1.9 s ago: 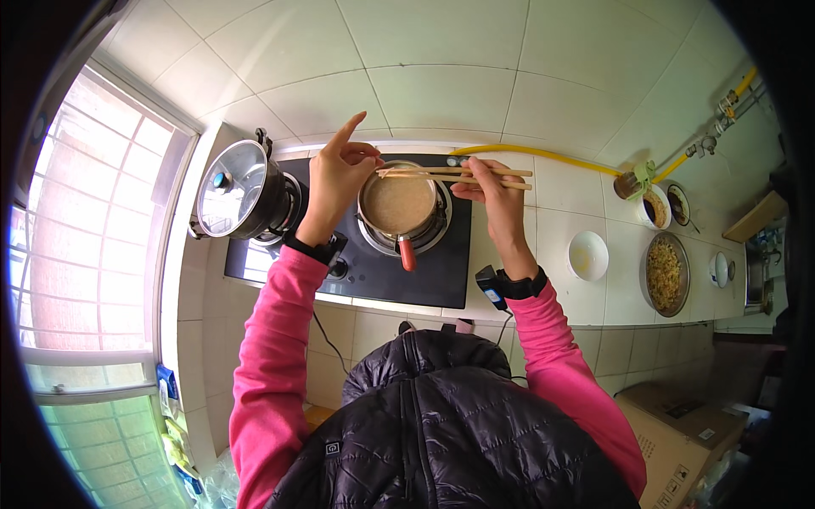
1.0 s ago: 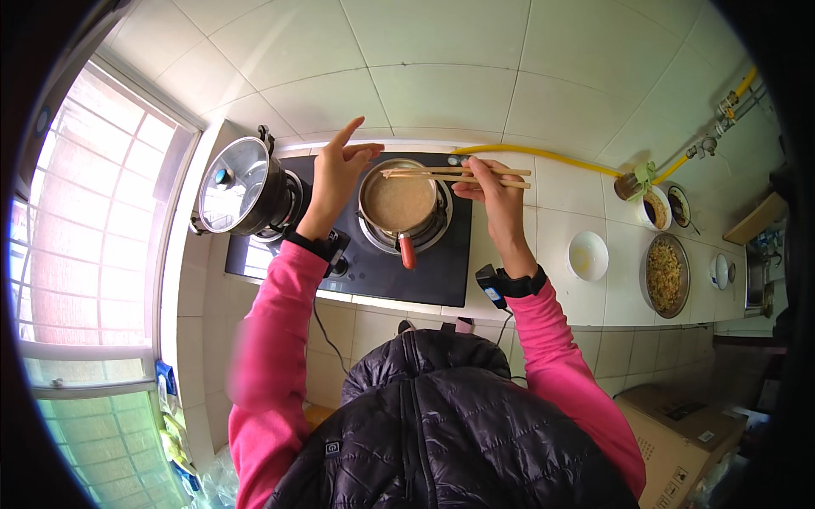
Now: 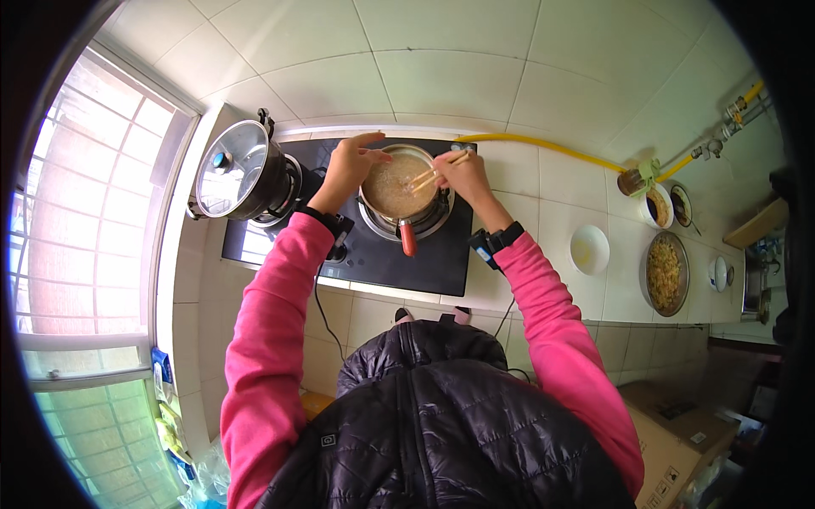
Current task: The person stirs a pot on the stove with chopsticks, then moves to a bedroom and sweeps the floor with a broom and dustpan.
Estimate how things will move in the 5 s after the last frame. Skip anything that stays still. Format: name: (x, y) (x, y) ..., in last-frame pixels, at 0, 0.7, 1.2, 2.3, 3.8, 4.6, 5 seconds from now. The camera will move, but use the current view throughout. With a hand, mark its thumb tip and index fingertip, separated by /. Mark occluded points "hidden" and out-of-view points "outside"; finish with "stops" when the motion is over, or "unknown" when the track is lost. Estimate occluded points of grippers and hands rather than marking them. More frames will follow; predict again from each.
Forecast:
pair of wooden chopsticks: (437, 171) (444, 175) (425, 182) (447, 173) (450, 171) (425, 170) (440, 176)
left hand: (382, 153)/(384, 137) (394, 163)/(397, 147) (386, 146)/(386, 142) (380, 161)/(380, 149) (282, 358)/(277, 350) (337, 397)/(339, 393) (330, 378)/(332, 378)
right hand: (429, 162)/(429, 165) (444, 165)/(442, 166) (423, 178)/(419, 171) (448, 162)/(445, 164) (445, 157)/(444, 160) (431, 159)/(429, 160) (437, 163)/(437, 166)

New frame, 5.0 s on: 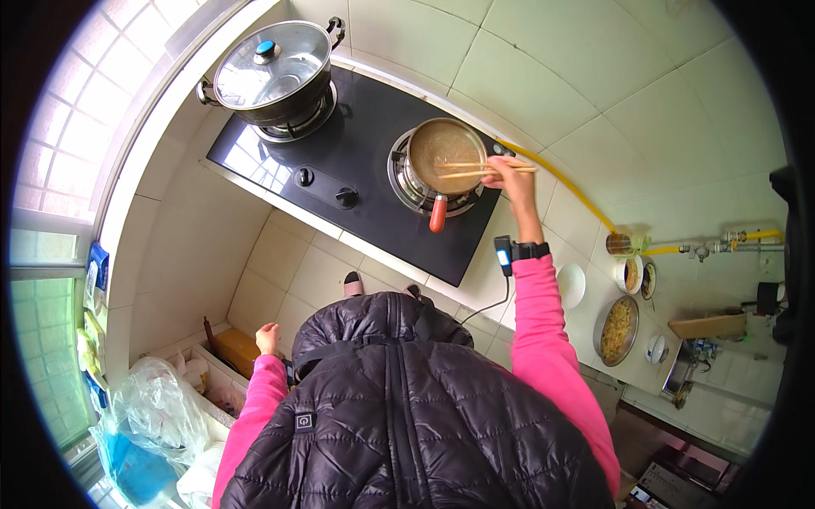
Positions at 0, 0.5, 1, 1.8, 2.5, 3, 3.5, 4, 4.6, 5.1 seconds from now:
pair of wooden chopsticks: (486, 169) (488, 157) (500, 169) (481, 158) (481, 169) (495, 160) (496, 171) (482, 166) (485, 169) (505, 167)
right hand: (491, 156)/(487, 158) (499, 152)/(493, 151) (501, 155)/(499, 157) (494, 153)/(488, 152) (490, 159)/(485, 159) (506, 153)/(501, 152) (495, 158)/(492, 159) (495, 167)/(488, 162) (497, 170)/(490, 165) (509, 164)/(504, 160)

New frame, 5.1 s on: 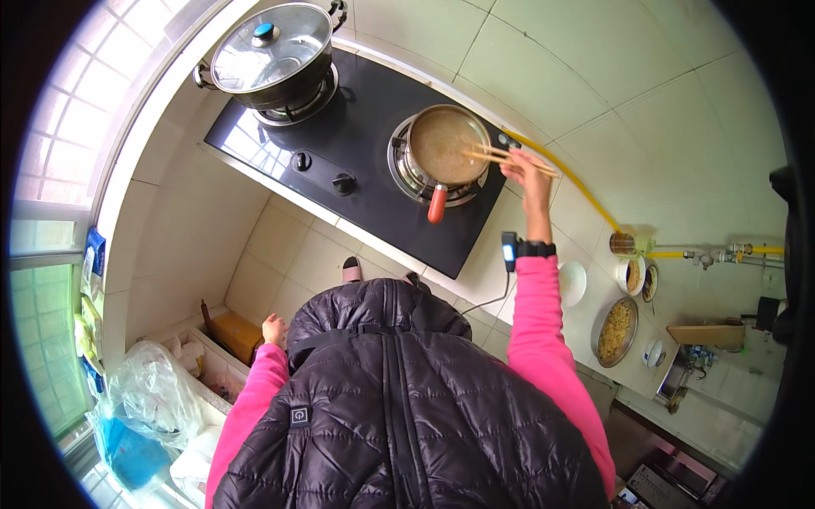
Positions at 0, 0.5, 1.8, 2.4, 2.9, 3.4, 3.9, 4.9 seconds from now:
pair of wooden chopsticks: (509, 159) (493, 167) (502, 164) (501, 154) (491, 168) (490, 154) (505, 167) (502, 154)
left hand: (280, 319)/(274, 311) (275, 299)/(284, 309) (349, 184)/(338, 206) (275, 327)/(279, 327) (282, 316)/(280, 316) (280, 316)/(274, 311) (278, 312)/(273, 305) (282, 316)/(279, 310)
right hand: (514, 155)/(509, 151) (496, 160)/(491, 156) (513, 161)/(507, 157) (510, 149)/(504, 147) (495, 156)/(489, 158) (500, 152)/(494, 148) (505, 155)/(500, 154) (511, 148)/(505, 146)

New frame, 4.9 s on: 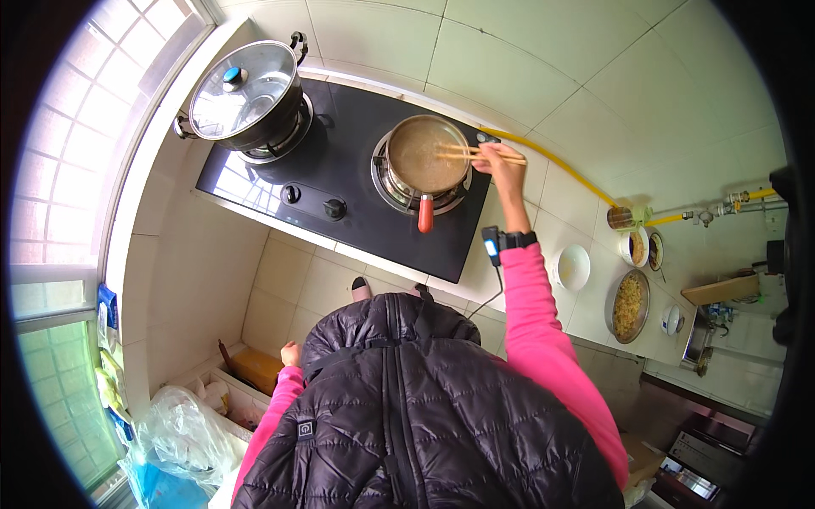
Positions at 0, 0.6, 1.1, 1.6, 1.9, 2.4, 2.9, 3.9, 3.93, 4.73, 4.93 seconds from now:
pair of wooden chopsticks: (480, 154) (484, 157) (463, 169) (467, 158) (468, 156) (481, 168) (462, 166) (463, 169) (483, 166) (453, 160) (482, 156)
left hand: (298, 344)/(294, 340) (294, 339)/(295, 341) (296, 344)/(293, 345) (289, 334)/(288, 335) (290, 329)/(290, 331) (295, 337)/(292, 338) (298, 340)/(294, 338) stops
right hand: (487, 146)/(482, 145) (485, 147)/(482, 148) (469, 158)/(464, 160) (473, 153)/(468, 154) (476, 148)/(470, 150) (477, 154)/(472, 157) (472, 155)/(467, 156) (478, 153)/(474, 156) (480, 151)/(475, 154) (465, 150)/(460, 152) (475, 147)/(470, 149)

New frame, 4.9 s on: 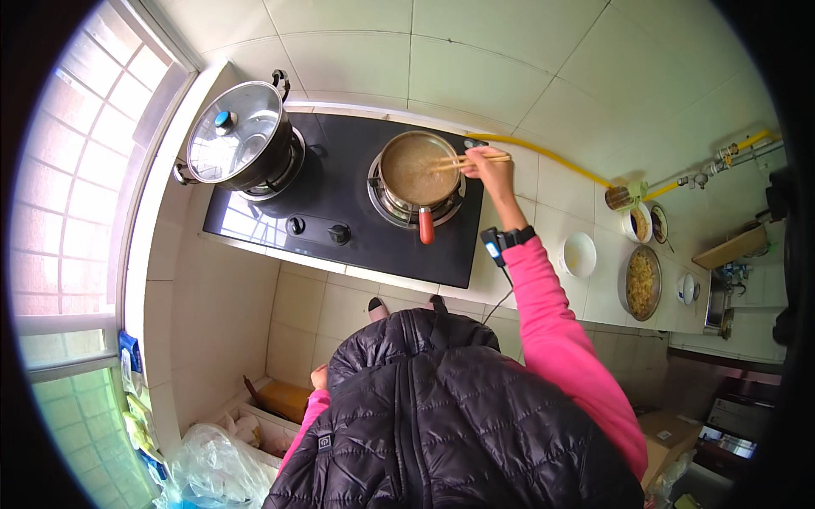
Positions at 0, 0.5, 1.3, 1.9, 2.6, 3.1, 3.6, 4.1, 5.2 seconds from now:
pair of wooden chopsticks: (470, 162) (464, 174) (466, 169) (473, 167) (455, 172) (468, 169) (454, 174) (459, 164) (464, 177)
left hand: (326, 366)/(326, 365) (326, 365)/(326, 363) (327, 364)/(328, 362) (326, 364)/(326, 361) (321, 357)/(323, 356) (315, 343)/(318, 344) (312, 352)/(315, 353) (313, 361)/(319, 361) (320, 364)/(327, 364)
right hand: (462, 154)/(458, 157) (471, 171)/(465, 167) (475, 163)/(470, 164) (477, 163)/(473, 161) (463, 165)/(457, 164) (464, 161)/(460, 163) (456, 163)/(452, 166) (465, 158)/(460, 159) (467, 163)/(463, 163)

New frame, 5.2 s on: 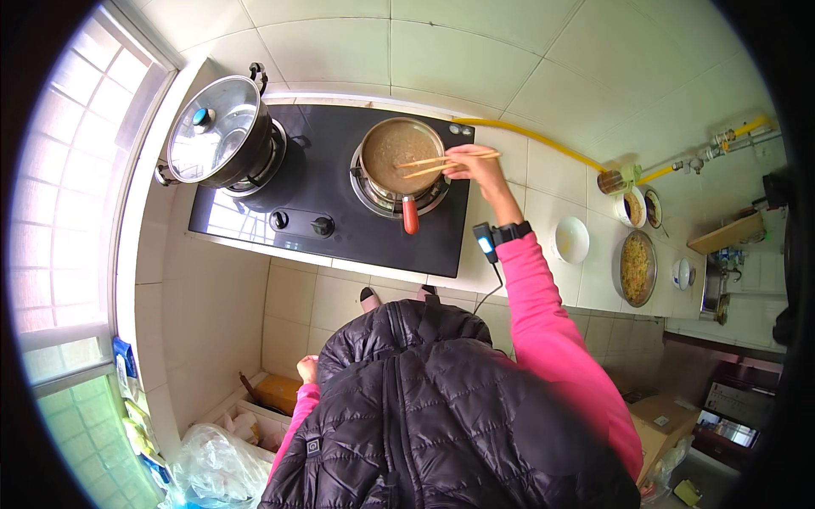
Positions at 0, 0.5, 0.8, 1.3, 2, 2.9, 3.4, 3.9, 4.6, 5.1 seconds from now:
pair of wooden chopsticks: (450, 163) (441, 149) (445, 146) (450, 159) (452, 161) (452, 164) (449, 164) (458, 156) (464, 155) hidden
left hand: (312, 358)/(319, 357) (313, 360)/(319, 360) (313, 360)/(321, 359) (314, 360)/(321, 359) (319, 363)/(324, 361) (320, 365)/(325, 363) (317, 367)/(322, 364) (282, 226)/(275, 208) (400, 152)/(403, 144) (403, 147)/(405, 144)
right hand: (452, 149)/(448, 149) (450, 143)/(445, 142) (450, 141)/(445, 141) (446, 147)/(443, 150) (463, 150)/(459, 154) (462, 149)/(455, 156) (469, 151)/(462, 157) (481, 144)/(474, 150) (487, 144)/(477, 149) unknown

